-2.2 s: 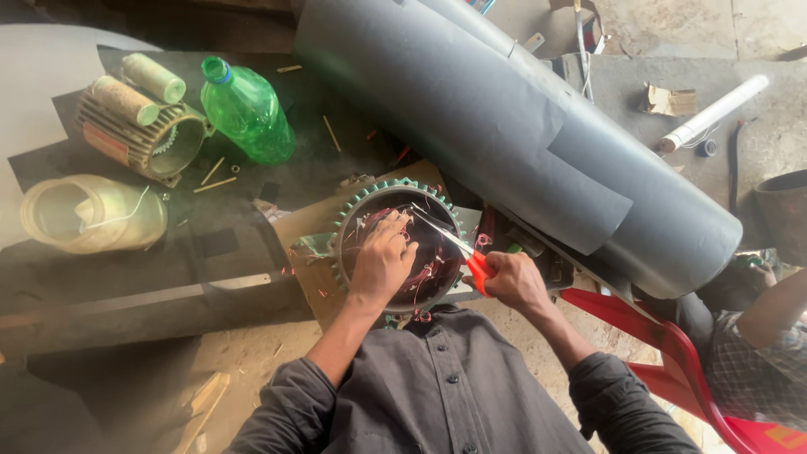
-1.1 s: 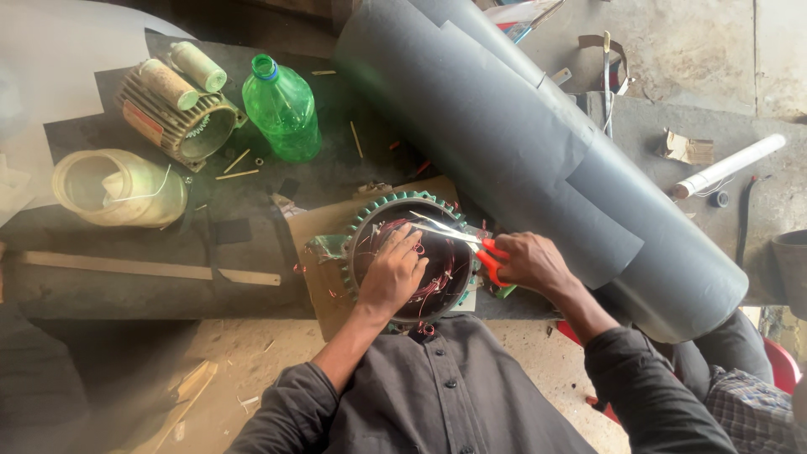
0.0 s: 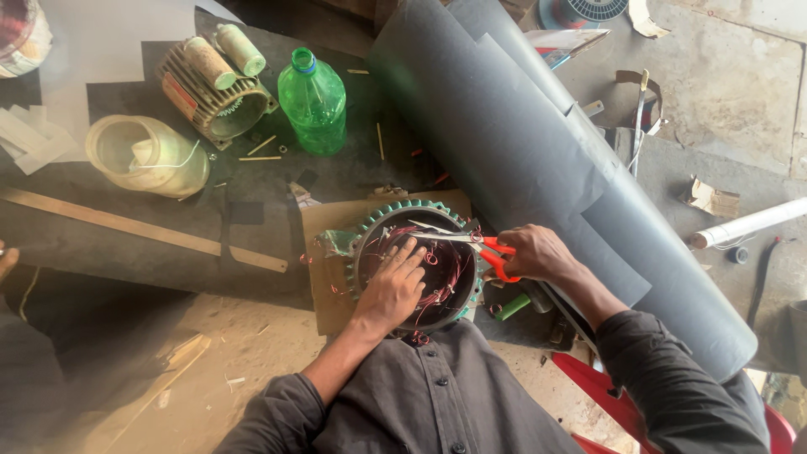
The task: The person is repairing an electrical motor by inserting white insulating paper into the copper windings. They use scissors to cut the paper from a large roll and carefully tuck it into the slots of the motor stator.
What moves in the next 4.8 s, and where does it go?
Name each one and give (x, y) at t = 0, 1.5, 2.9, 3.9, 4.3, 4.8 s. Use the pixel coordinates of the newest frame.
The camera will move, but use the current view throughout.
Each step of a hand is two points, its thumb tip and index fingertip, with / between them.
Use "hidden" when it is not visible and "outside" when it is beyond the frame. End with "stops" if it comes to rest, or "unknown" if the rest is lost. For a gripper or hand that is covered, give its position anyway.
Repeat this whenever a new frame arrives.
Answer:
orange-handled scissors: (477, 243) (478, 237) (467, 215) (465, 210) (450, 197) (436, 189)
left hand: (422, 285)/(421, 275) (443, 293)/(436, 268) (446, 228)/(446, 212) (481, 195)/(478, 166) (376, 222)/(370, 215) (380, 251)/(360, 230)
right hand: (501, 264)/(506, 250) (489, 269)/(504, 243) (476, 227)/(485, 212) (479, 221)/(475, 205) (462, 200)/(463, 188) (459, 183)/(450, 173)

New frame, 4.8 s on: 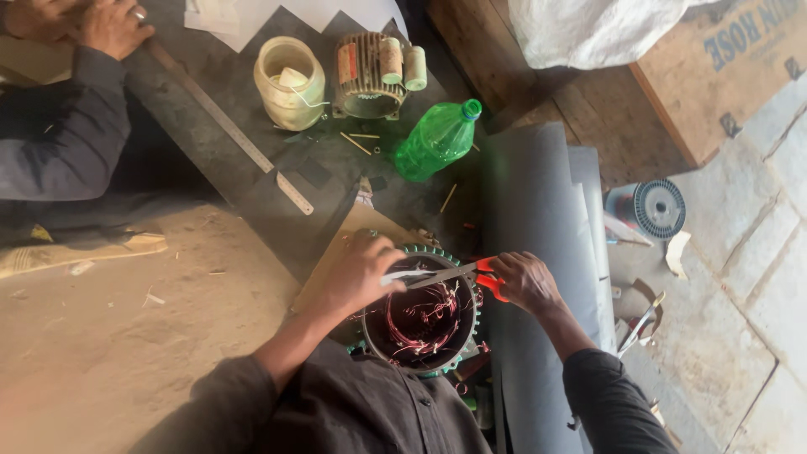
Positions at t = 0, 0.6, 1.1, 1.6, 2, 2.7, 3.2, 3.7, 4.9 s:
orange-handled scissors: (472, 269) (464, 269) (456, 258) (460, 260) (458, 254) (456, 253) (451, 250) (444, 249) (505, 264)
left hand: (404, 284)/(401, 256) (483, 262)/(487, 233) (453, 269)/(452, 215) (385, 278)/(371, 275) (381, 277)/(359, 268) (386, 264)/(368, 259) (391, 260)/(374, 254) (383, 260)/(370, 241) (325, 222)/(315, 210)
right hand: (492, 277)/(491, 265) (468, 278)/(476, 262) (485, 264)/(475, 249) (482, 265)/(475, 249) (478, 254)/(470, 237) (478, 260)/(472, 242) (477, 248)/(466, 236) (469, 242)/(462, 234) (492, 289)/(510, 275)

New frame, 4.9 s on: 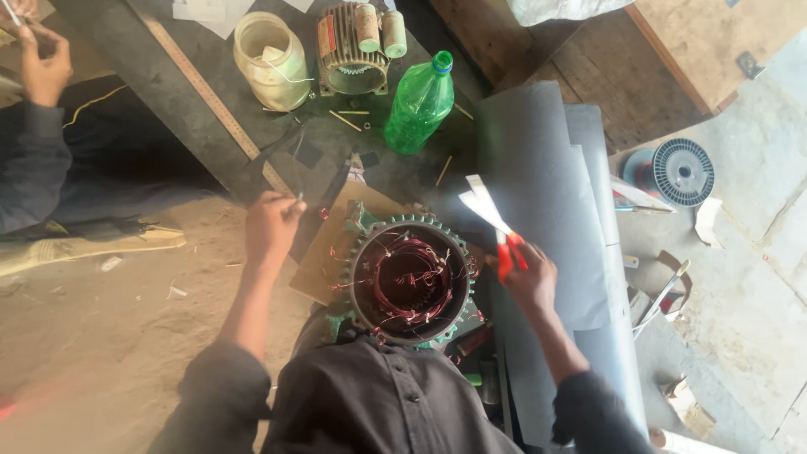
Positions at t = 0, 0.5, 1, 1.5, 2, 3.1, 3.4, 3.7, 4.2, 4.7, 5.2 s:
orange-handled scissors: (502, 233) (494, 291) (475, 294) hidden hidden hidden hidden hidden hidden hidden hidden
left hand: (308, 195)/(299, 184) (408, 256)/(418, 240) (413, 256)/(423, 245) (431, 253)/(441, 249) (437, 248)/(443, 252) (431, 249)/(444, 238) (423, 265)/(434, 248) (428, 252)/(444, 246) (426, 250)/(445, 250) (425, 251)/(443, 252) (429, 271)/(438, 270)
right hand: (488, 259)/(508, 244) (477, 306)/(495, 316) (468, 310)/(469, 298) (454, 278)/(454, 266) (451, 268)/(445, 263) (424, 260)/(435, 239) (449, 233)/(452, 239) (433, 275)/(457, 246) (433, 285)/(458, 261) (433, 296)/(480, 258) (442, 310)/(480, 265)

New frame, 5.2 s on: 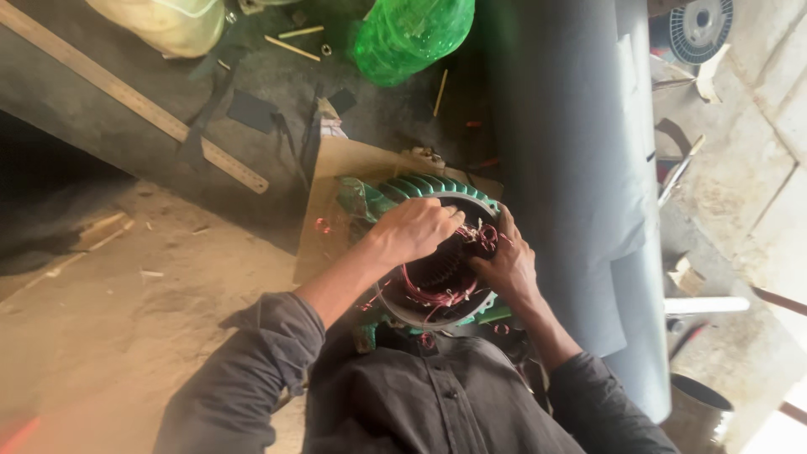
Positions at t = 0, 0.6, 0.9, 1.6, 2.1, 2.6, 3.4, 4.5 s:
green motor stator with copper windings: (431, 255) (433, 256) (425, 256) (414, 255) (414, 250) (400, 262) (412, 271) (412, 269)
left hand: (448, 226)/(456, 219) (444, 225)/(450, 224) (421, 213)/(428, 202) (382, 234)/(365, 229) (384, 208)/(370, 195) (456, 194)/(455, 190) (449, 214)/(456, 218) (439, 170)/(446, 176)
right hand: (467, 260)/(500, 199) (474, 244)/(476, 230) (454, 270)/(475, 258) (451, 266)/(458, 260) (472, 322)/(485, 317) (574, 349)/(523, 319) (556, 310)/(556, 294) (514, 287)/(505, 271)

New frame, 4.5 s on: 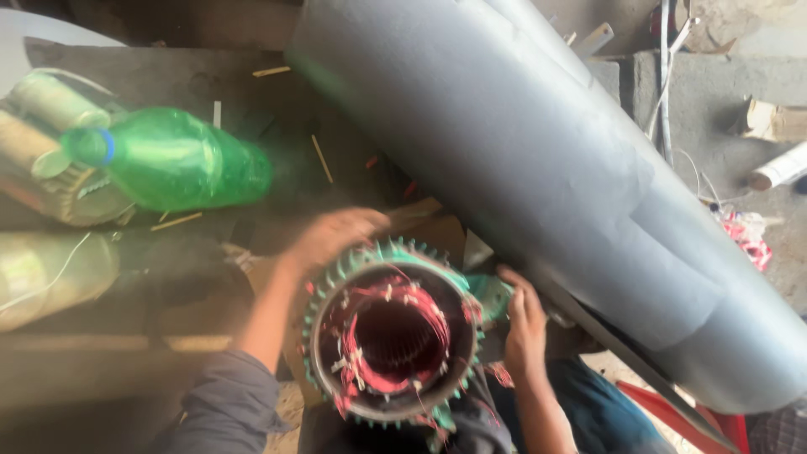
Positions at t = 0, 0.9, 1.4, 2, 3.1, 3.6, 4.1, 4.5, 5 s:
white insulating paper piece: hidden hidden (576, 288) outside (436, 427) (423, 419) (406, 399) (448, 399) (368, 376)
left hand: (365, 226)/(382, 221) (316, 288)/(341, 265) (300, 413)/(326, 386) outside/(454, 443) outside (296, 415)/(290, 398) (303, 418)/(303, 397) (342, 389)/(346, 351) (429, 449)/(432, 360)
right hand: (522, 287)/(509, 271) (476, 250)/(483, 207) (596, 337)/(605, 319) outside (475, 376)/(482, 402) (503, 379)/(506, 383) (479, 377)/(483, 396) (478, 361)/(482, 374) (472, 377)/(477, 376)

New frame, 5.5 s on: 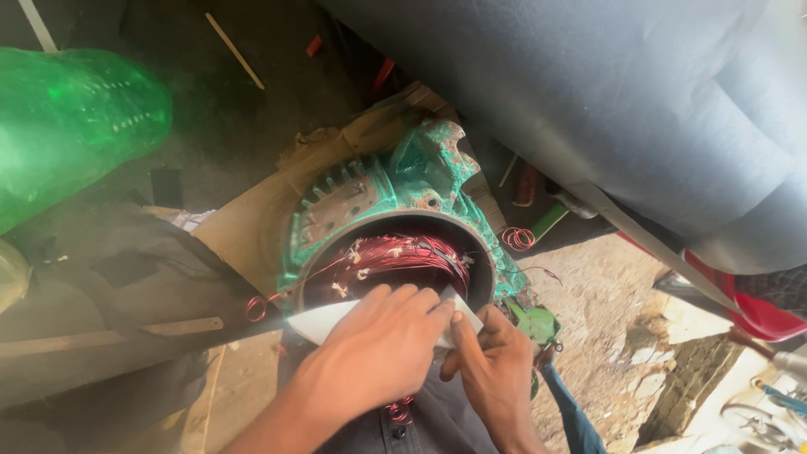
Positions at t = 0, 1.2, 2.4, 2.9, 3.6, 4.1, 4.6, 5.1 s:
white insulating paper piece: (378, 315) (416, 333) (381, 297) (392, 303) (400, 313) (415, 314) (430, 288) (435, 297)
left hand: (426, 348)/(446, 310) (418, 418)/(401, 338) (455, 243)/(443, 237) (441, 219)/(436, 219) (405, 249)/(398, 200) (407, 242)/(400, 221) (398, 323)/(408, 293) (402, 327)/(414, 302)
right hand: (456, 315)/(451, 322) (457, 283)/(463, 294) (457, 277)/(459, 272) (451, 258)/(460, 258) (443, 249)/(438, 233) (437, 258)/(429, 232) (460, 285)/(442, 258) (459, 280)/(429, 248)

